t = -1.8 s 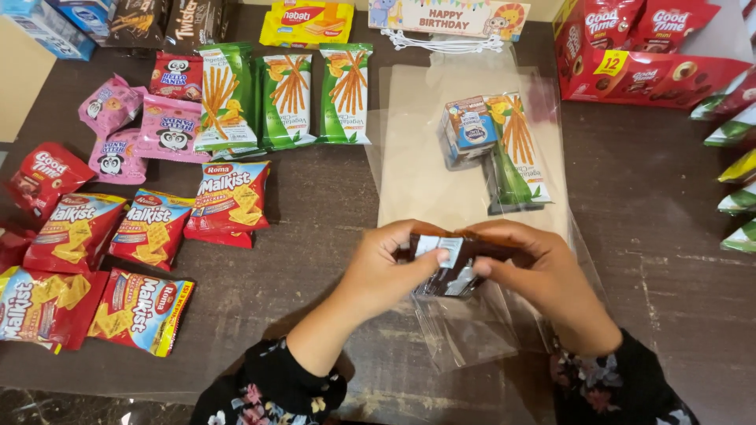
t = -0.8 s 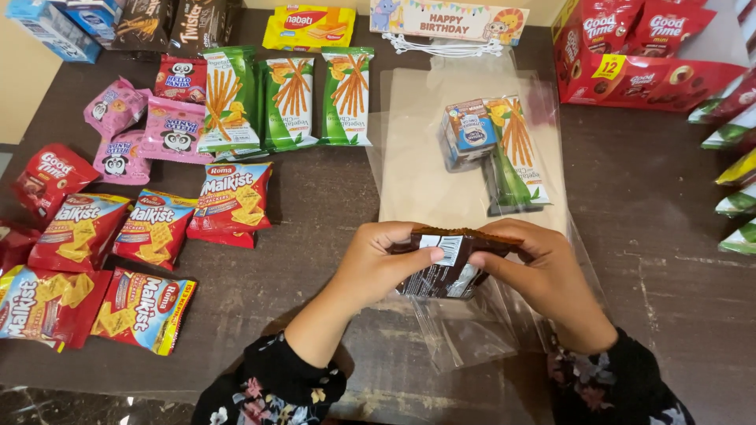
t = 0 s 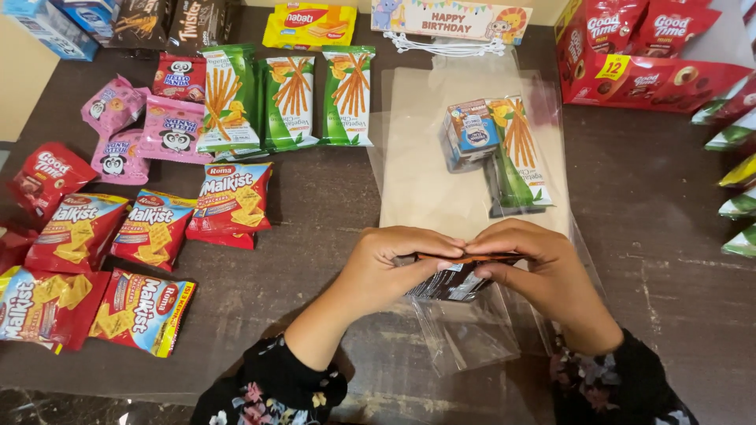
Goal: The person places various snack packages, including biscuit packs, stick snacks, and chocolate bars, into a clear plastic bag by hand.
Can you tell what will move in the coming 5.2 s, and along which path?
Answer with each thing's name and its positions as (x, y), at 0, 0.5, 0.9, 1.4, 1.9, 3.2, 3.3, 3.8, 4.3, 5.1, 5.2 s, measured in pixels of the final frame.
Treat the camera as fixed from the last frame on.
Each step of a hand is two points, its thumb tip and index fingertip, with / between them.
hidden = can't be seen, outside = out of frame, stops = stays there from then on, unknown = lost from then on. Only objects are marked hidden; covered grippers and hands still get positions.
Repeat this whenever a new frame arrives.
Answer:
brown Nabati wafer pack: (456, 274) (447, 271) (445, 270) (449, 270) (447, 270) (464, 237) (463, 236) (461, 231) (465, 245) (453, 199) (461, 205)
left hand: (451, 262)/(459, 250) (443, 263)/(451, 250) (436, 250)/(446, 241) (433, 261)/(443, 237) (427, 269)/(440, 240) (435, 258)/(446, 224) (433, 256)/(445, 221) (434, 253)/(443, 217) (439, 262)/(451, 228) (460, 267)/(471, 264) (467, 271)/(478, 271)
right hand: (473, 268)/(471, 249) (476, 274)/(463, 255) (481, 263)/(462, 256) (507, 262)/(480, 209) (479, 278)/(470, 244) (519, 219)/(510, 231) (516, 227)/(510, 231) (506, 242)/(511, 223) (488, 253)/(494, 222) (506, 239)/(483, 234) (497, 240)/(484, 233)

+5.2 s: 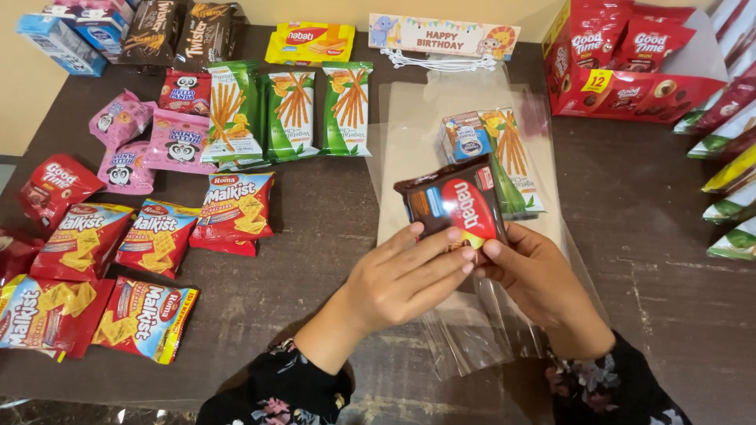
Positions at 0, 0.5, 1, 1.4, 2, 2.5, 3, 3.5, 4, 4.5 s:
brown Nabati wafer pack: (454, 209) (457, 211) (473, 239) (538, 231) (591, 398) (561, 367) (501, 276) (465, 268) (458, 239) (437, 206)
clear plastic bag: (475, 295) (475, 295) (475, 295) (475, 295) (500, 254) (506, 267) (488, 263) (474, 256) (477, 250) (470, 251)
left hand: (460, 270)/(470, 270) (452, 255)/(442, 224) (463, 275)/(458, 240) (467, 289)/(465, 229) (475, 337)/(492, 314) (494, 338)/(513, 312) (500, 342)/(519, 314) (503, 342)/(517, 313) (511, 347)/(520, 314) (504, 340)/(516, 310)
right hand: (490, 243)/(477, 237) (482, 236)/(482, 233) (486, 262)/(485, 237) (547, 263)/(549, 233) outside/(601, 365) (577, 402)/(572, 360) (499, 316)/(540, 277) (502, 323)/(515, 272) (515, 289)/(516, 274) (508, 285)/(507, 264)

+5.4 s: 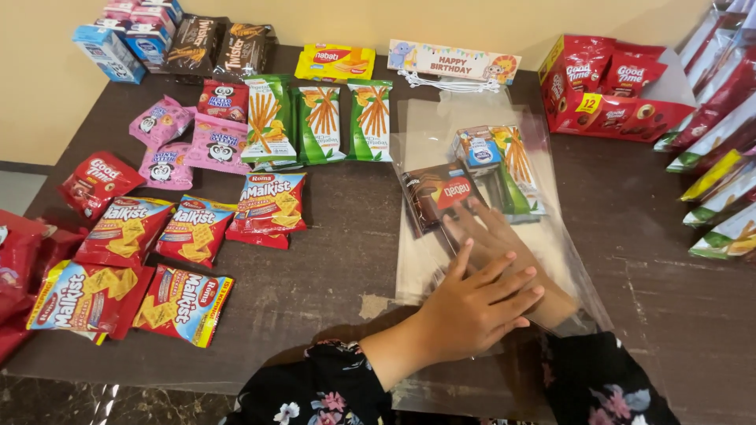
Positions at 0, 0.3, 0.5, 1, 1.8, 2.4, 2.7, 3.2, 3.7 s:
brown Nabati wafer pack: (439, 195) (436, 183) (433, 171) (429, 163) (433, 177) (436, 203) (432, 203) (429, 193) (428, 195)
clear plastic bag: (496, 234) (497, 232) (497, 231) (494, 226) (504, 237) (510, 264) (510, 266) (509, 269) (508, 271)
small blue and brown milk carton: (477, 151) (477, 151) (477, 151) (477, 151) (482, 159) (488, 184) stops
green and white stick snack pack: (516, 172) (516, 172) (516, 172) (516, 172) (524, 180) (531, 203) stops
left hand: (527, 322)/(540, 293) (527, 322)/(539, 295) (529, 325)/(540, 298) (528, 325)/(538, 297) (544, 351)/(555, 321) (560, 386)/(581, 372) (562, 386)/(579, 371) (479, 248)/(456, 200) (476, 250)/(451, 205)
right hand: (455, 245)/(454, 210) (439, 241)/(437, 201) (434, 238)/(431, 196) (437, 226)/(431, 186) (442, 247)/(439, 201) (445, 273)/(434, 233) (440, 270)/(428, 228) (447, 267)/(440, 223) (446, 269)/(443, 221)

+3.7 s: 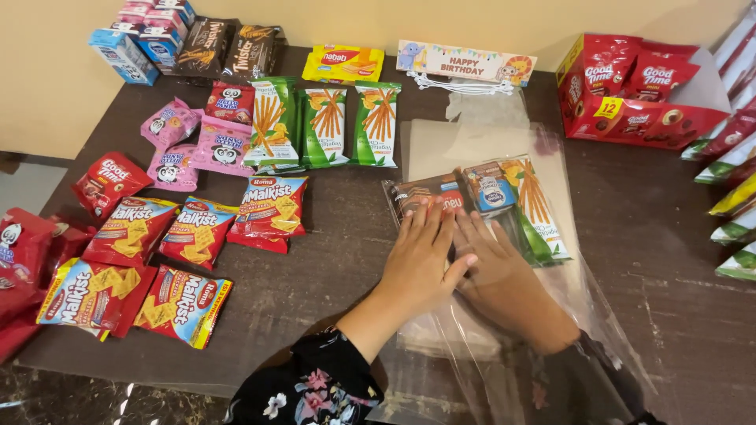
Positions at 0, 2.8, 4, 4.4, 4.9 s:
brown Nabati wafer pack: (430, 201) (434, 216) stops
red and blue Malkist cracker pack: (96, 296) (105, 293) (374, 370) (481, 384) outside
clear plastic bag: (510, 283) (511, 305) stops
left hand: (476, 260)/(452, 212) (132, 305)/(101, 296) (383, 424)/(360, 393) outside/(419, 395) outside/(444, 412)

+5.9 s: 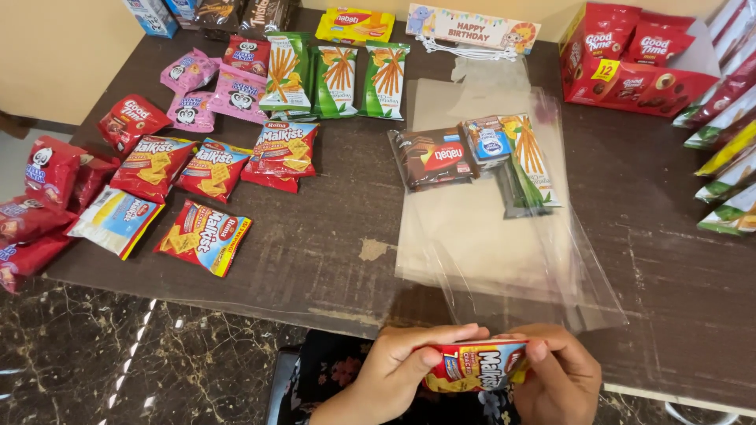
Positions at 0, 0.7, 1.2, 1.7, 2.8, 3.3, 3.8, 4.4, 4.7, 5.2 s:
red and blue Malkist cracker pack: (475, 365) (503, 350) (660, 399) (579, 323) (473, 172) (462, 167) (454, 164) (454, 152) stops
clear plastic bag: (502, 230) (502, 230) (502, 230) (518, 228) (520, 226) (523, 225) stops
left hand: (436, 347)/(475, 326) (438, 345)/(481, 304) (552, 365)/(556, 358) (565, 349)/(573, 339) (591, 372)/(599, 334) (589, 371)/(597, 334) (588, 376)/(597, 340) (594, 375)/(599, 340) (584, 365)/(597, 336) (591, 372)/(598, 344)
right hand: (536, 342)/(517, 339) (526, 382)/(532, 344) (698, 423)/(699, 382) (590, 376)/(587, 337) (468, 236)/(497, 178) (465, 214)/(474, 177) (466, 215)/(464, 180) (450, 186)/(454, 153) (448, 208)/(459, 162) (447, 212)/(455, 162)

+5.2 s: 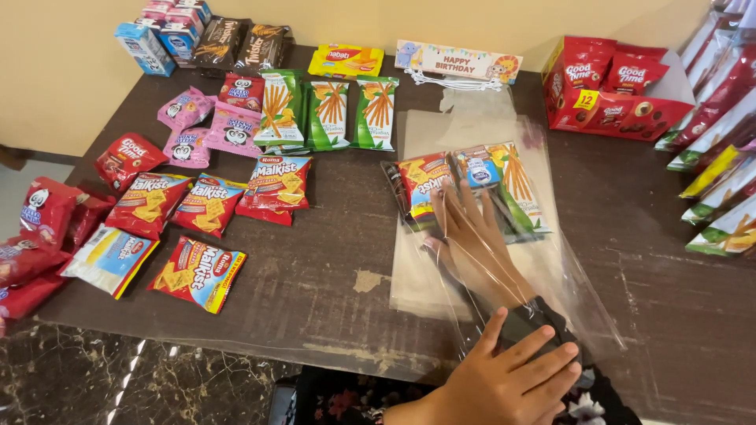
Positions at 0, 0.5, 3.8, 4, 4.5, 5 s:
dark brown Twister Thins pack: (262, 47) (262, 47) (485, 382) outside (485, 336) (465, 359)
left hand: (569, 402)/(575, 373) (559, 396)/(573, 369) (434, 370)/(430, 361) outside (479, 354)/(473, 302) (440, 330)/(460, 295)
right hand: (428, 240)/(433, 192) (427, 242)/(428, 198) (544, 423)/(539, 363) outside/(477, 399) (498, 349)/(501, 344) (484, 367)/(474, 362)

